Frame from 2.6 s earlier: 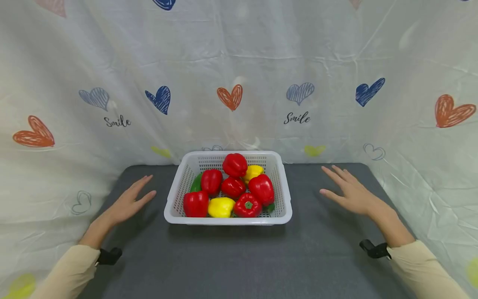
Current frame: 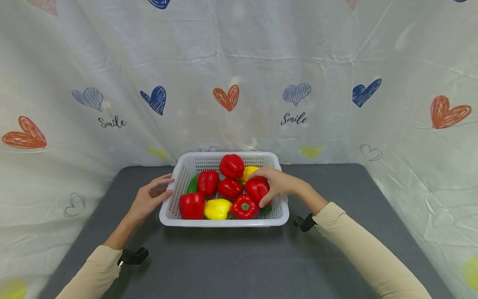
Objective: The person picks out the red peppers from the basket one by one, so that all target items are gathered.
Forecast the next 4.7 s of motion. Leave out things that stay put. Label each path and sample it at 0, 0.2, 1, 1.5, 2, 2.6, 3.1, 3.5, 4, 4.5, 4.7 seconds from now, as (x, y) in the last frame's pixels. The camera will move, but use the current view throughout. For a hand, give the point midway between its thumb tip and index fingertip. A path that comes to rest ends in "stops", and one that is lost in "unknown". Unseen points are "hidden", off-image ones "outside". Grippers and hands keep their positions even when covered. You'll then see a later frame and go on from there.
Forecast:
red bell pepper: (258, 190) (258, 190) (258, 190) (260, 190) (261, 188) (263, 183) (265, 180) (277, 178) (291, 172) (304, 177) (305, 178)
right hand: (251, 193) (251, 192) (253, 187) (254, 186) (256, 183) (260, 177) (263, 174) (275, 172) (291, 165) (304, 171) (305, 170)

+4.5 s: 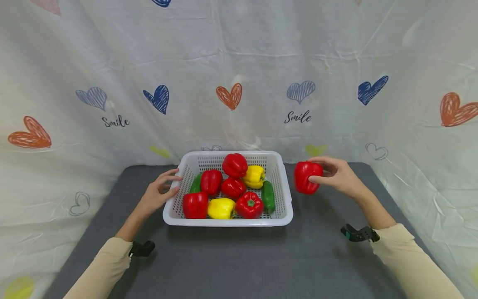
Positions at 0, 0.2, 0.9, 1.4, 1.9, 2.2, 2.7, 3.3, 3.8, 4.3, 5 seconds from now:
right hand: (308, 170) (309, 169) (305, 169) (303, 169) (303, 169) (305, 168) (306, 168) (314, 162) (313, 161) (300, 157) (285, 156)

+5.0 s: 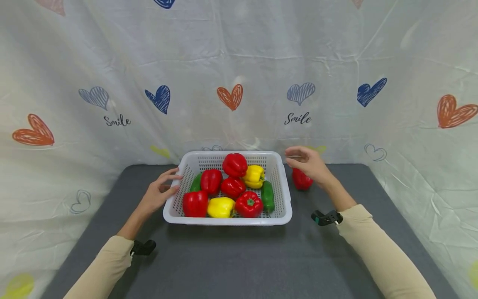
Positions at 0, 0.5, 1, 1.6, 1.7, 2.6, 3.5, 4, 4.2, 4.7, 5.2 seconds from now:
red bell pepper: (235, 165) (235, 165) (235, 165) (235, 165) (234, 165) (230, 164) (234, 155) (242, 154) (247, 155) (262, 158) (277, 159)
right hand: (285, 157) (265, 155) (244, 155) (234, 156) (233, 157) (230, 157) (233, 149) (242, 148) (248, 149) (264, 153) (279, 154)

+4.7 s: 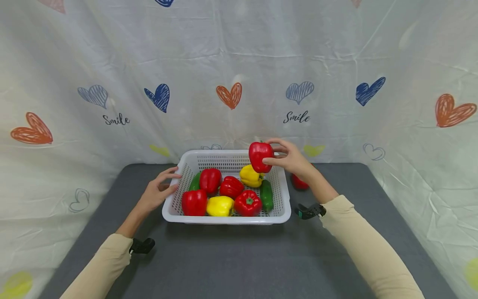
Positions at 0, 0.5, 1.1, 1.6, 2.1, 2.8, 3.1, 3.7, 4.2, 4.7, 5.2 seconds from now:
red bell pepper: (261, 157) (276, 158) (292, 159) (310, 158) (327, 162) (331, 168) (329, 170) (325, 174) stops
right hand: (263, 152) (278, 153) (296, 154) (316, 154) (334, 159) (338, 165) (335, 168) (330, 171) (330, 171) (337, 167) (334, 161)

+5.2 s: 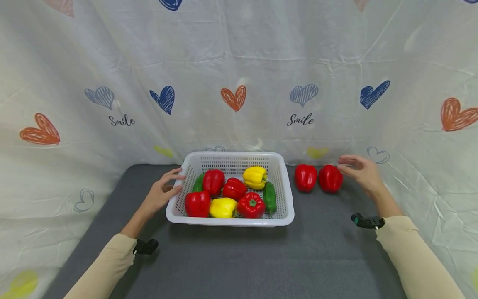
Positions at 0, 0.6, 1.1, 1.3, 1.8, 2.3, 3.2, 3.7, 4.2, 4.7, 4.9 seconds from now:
red bell pepper: (251, 205) (251, 205) (251, 205) (251, 205) (251, 205) (251, 205) (251, 204) (250, 205) (251, 200) (256, 192) (258, 191)
right hand: (338, 163) (314, 161) (297, 163) (290, 165) (272, 173) (256, 184) (243, 199) (241, 206) (243, 198) (249, 187) (252, 185)

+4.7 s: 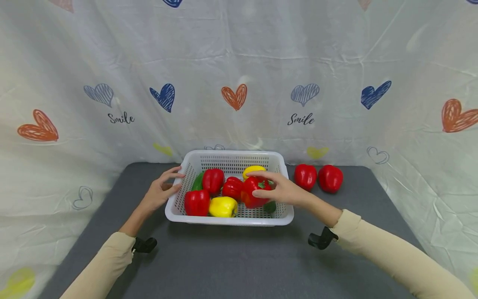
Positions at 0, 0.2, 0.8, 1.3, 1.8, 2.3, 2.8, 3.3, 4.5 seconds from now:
red bell pepper: (256, 192) (257, 190) (268, 185) (277, 188) (285, 183) (294, 176) (306, 179) (321, 182) (353, 184)
right hand: (249, 186) (252, 184) (264, 184) (272, 184) (280, 179) (291, 175) (306, 174) (324, 177) (358, 176)

